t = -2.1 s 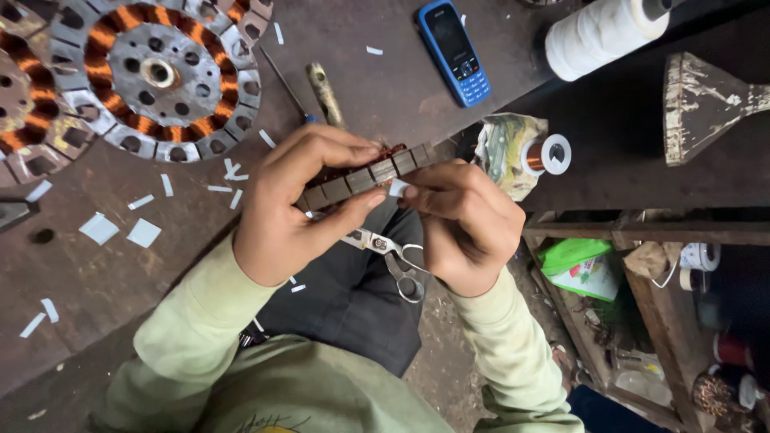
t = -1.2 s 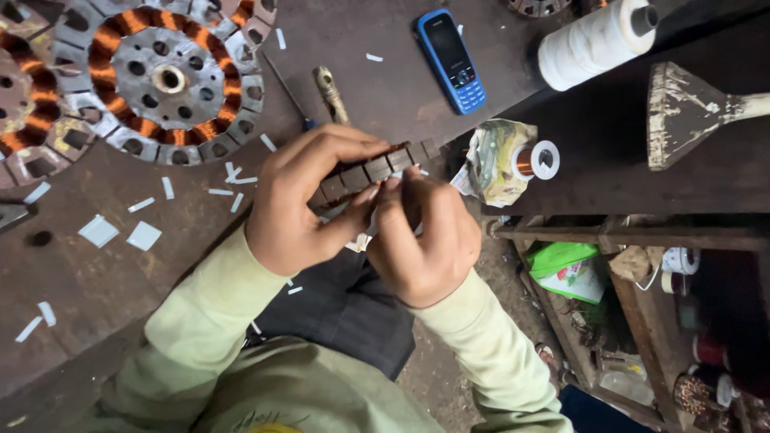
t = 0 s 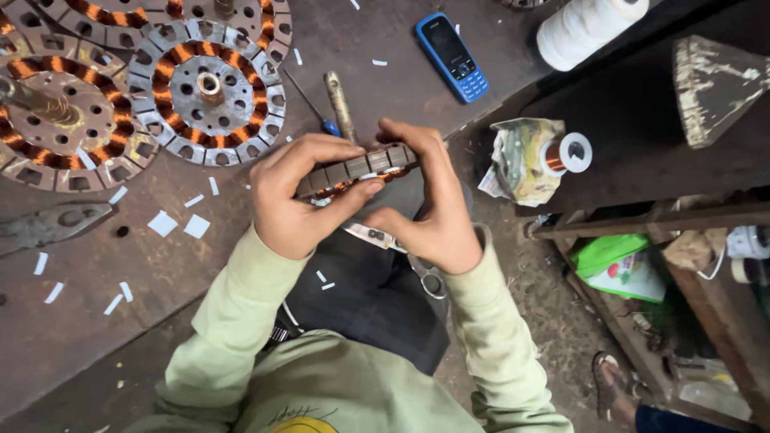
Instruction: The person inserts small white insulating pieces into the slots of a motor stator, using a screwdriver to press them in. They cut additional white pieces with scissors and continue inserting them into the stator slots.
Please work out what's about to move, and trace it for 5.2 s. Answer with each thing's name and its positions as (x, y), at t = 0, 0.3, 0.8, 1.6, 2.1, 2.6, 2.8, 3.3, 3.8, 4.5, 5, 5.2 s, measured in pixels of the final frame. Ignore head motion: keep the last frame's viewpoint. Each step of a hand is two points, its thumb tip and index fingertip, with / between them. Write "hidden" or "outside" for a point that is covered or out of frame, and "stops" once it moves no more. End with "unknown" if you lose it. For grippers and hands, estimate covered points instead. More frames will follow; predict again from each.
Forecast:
copper-wound motor stator with shaft: (359, 171) (372, 182) (361, 191) (352, 157) (361, 157) (320, 141) (341, 132) (351, 140) (355, 151) (357, 165) (361, 171) (363, 174)
small white insulating piece: (196, 226) (196, 226) (196, 226) (196, 226) (196, 226) (196, 226) hidden hidden hidden (390, 180) (391, 191) (388, 189)
left hand: (374, 185)/(352, 153) (372, 189)/(352, 159) (368, 205)/(345, 168) (356, 181)/(333, 142) (360, 178)/(350, 145) (327, 114)/(268, 100) (352, 132)/(323, 113) (363, 146)/(339, 125) (363, 167)/(349, 140) (367, 184)/(359, 147) (371, 190)/(364, 155) (373, 194)/(368, 156)
right hand: (361, 215)/(393, 132) (375, 206)/(400, 156) (374, 220)/(392, 167) (373, 174)/(405, 151) (382, 169)/(389, 165) (226, 231)/(189, 213) (185, 230)/(154, 217) (203, 240)/(179, 220) (338, 261)/(303, 235) (404, 184)/(400, 174) (409, 200)/(402, 188) (393, 188)/(397, 187)

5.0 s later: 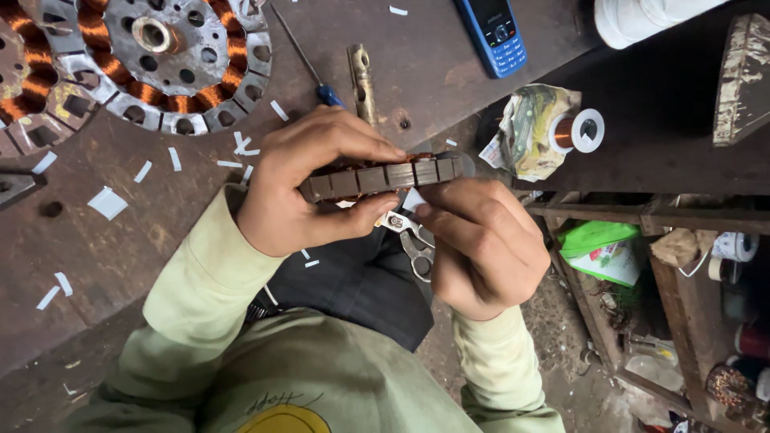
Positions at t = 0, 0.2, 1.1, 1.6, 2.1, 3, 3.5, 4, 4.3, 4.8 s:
copper-wound motor stator with shaft: (381, 178) (384, 182) (391, 191) (403, 189) (402, 186) (405, 178) (393, 187) (379, 216) (378, 220) (388, 218)
small white insulating piece: (413, 201) (411, 200) (421, 209) (427, 198) (429, 193) (426, 176) (394, 188) hidden hidden hidden
left hand: (391, 203)/(389, 160) (393, 207)/(394, 161) (400, 212)/(399, 168) (408, 208)/(413, 164) (413, 201)/(414, 164) (413, 206)/(420, 157) (406, 211)/(395, 162) (380, 234)/(371, 187) (388, 247)/(371, 193) (396, 249)/(378, 197)
right hand: (437, 223)/(435, 213) (421, 206)/(429, 212) (441, 236)/(451, 228) (448, 223)/(441, 204) (437, 230)/(435, 205) (437, 216)/(437, 199) (390, 251)/(440, 141) (384, 252)/(419, 182) (381, 271)/(420, 190) (399, 274)/(432, 196)

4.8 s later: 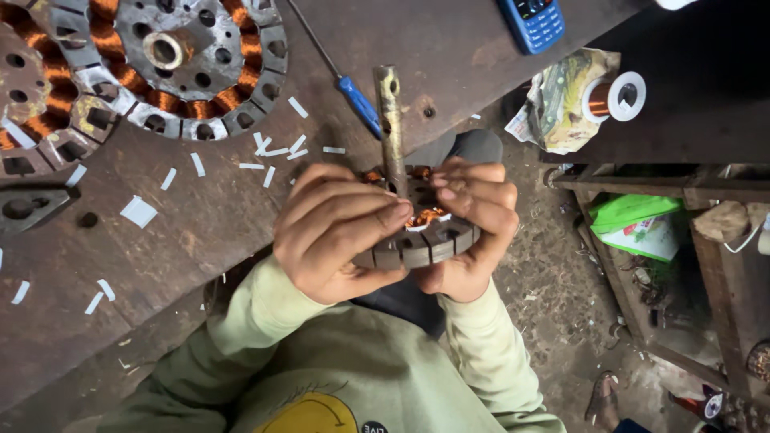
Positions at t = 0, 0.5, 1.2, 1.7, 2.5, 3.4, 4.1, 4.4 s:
copper-wound motor stator with shaft: (408, 225) (407, 215) (412, 185) (418, 195) (362, 194) (354, 157) (354, 181) (354, 181)
small white insulating piece: (138, 212) (138, 212) (138, 212) (138, 212) (138, 212) hidden hidden (360, 243)
left hand: (415, 256)/(399, 208) (422, 243)/(405, 192) (426, 204)/(411, 171) (411, 202)/(395, 161) (356, 221)/(364, 170) (374, 177)/(355, 126) (368, 201)/(361, 146) (355, 206)/(353, 149)
right hand: (418, 283)/(455, 200) (397, 257)/(449, 173) (389, 239)/(455, 163) (393, 233)/(470, 145) (369, 230)/(406, 205) (112, 254)/(54, 239) (88, 294)/outside (371, 241)/(391, 229)

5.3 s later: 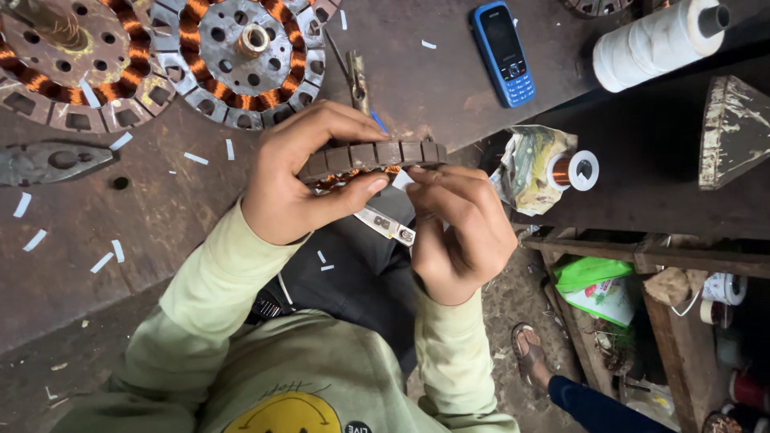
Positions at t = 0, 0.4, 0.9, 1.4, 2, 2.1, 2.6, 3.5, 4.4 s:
copper-wound motor stator with shaft: (371, 161) (376, 165) (378, 169) (374, 167) (373, 169) (369, 171) (379, 177) (383, 174) (368, 166)
small white insulating piece: (402, 180) (402, 181) (405, 179) (406, 180) (408, 182) (416, 185) (413, 196) hidden (394, 175)
left hand: (377, 183)/(369, 142) (383, 187)/(372, 145) (388, 186)/(379, 146) (388, 190)/(379, 144) (385, 187)/(374, 150) (386, 190)/(373, 151) (386, 199)/(386, 159) (391, 199)/(375, 158) (362, 189)/(371, 141)
right hand: (419, 195)/(423, 188) (422, 199)/(421, 194) (418, 195)/(406, 180) (399, 223)/(396, 194) (428, 199)/(423, 187) (434, 199)/(432, 193) (429, 209)/(431, 205) (412, 206)/(407, 188) (424, 225)/(403, 193)

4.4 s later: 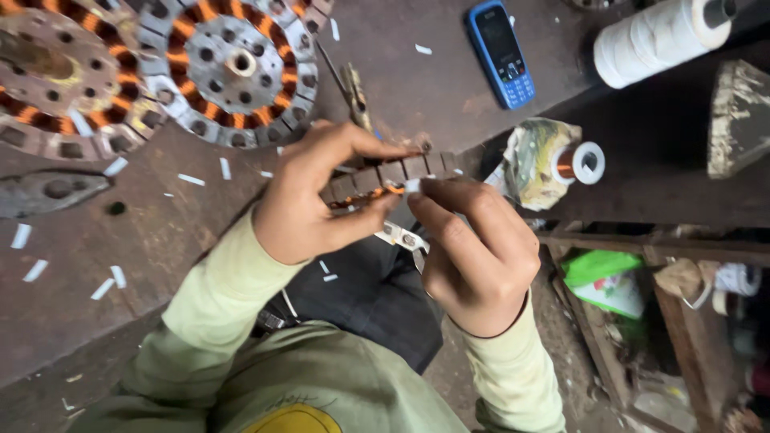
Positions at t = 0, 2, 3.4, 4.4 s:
copper-wound motor stator with shaft: (387, 178) (349, 397) (522, 194) (605, 198)
left hand: (381, 201)/(391, 154) (405, 228)/(403, 195) (432, 167)/(406, 131) (447, 135)/(429, 61)

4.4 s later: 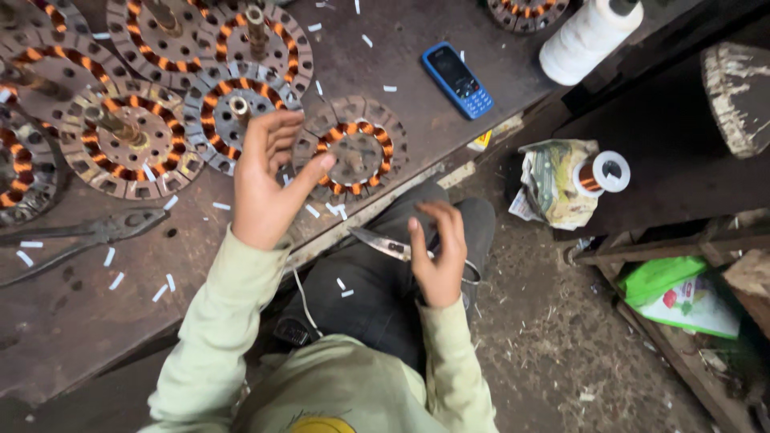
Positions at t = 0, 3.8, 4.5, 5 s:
left hand: (331, 162)/(293, 115) (262, 27)/(266, 5) (179, 219)/(179, 207) (157, 226)/(163, 216)
right hand: (415, 223)/(422, 209) (430, 266)/(440, 257) (433, 274)/(437, 261) (437, 278)/(440, 260)

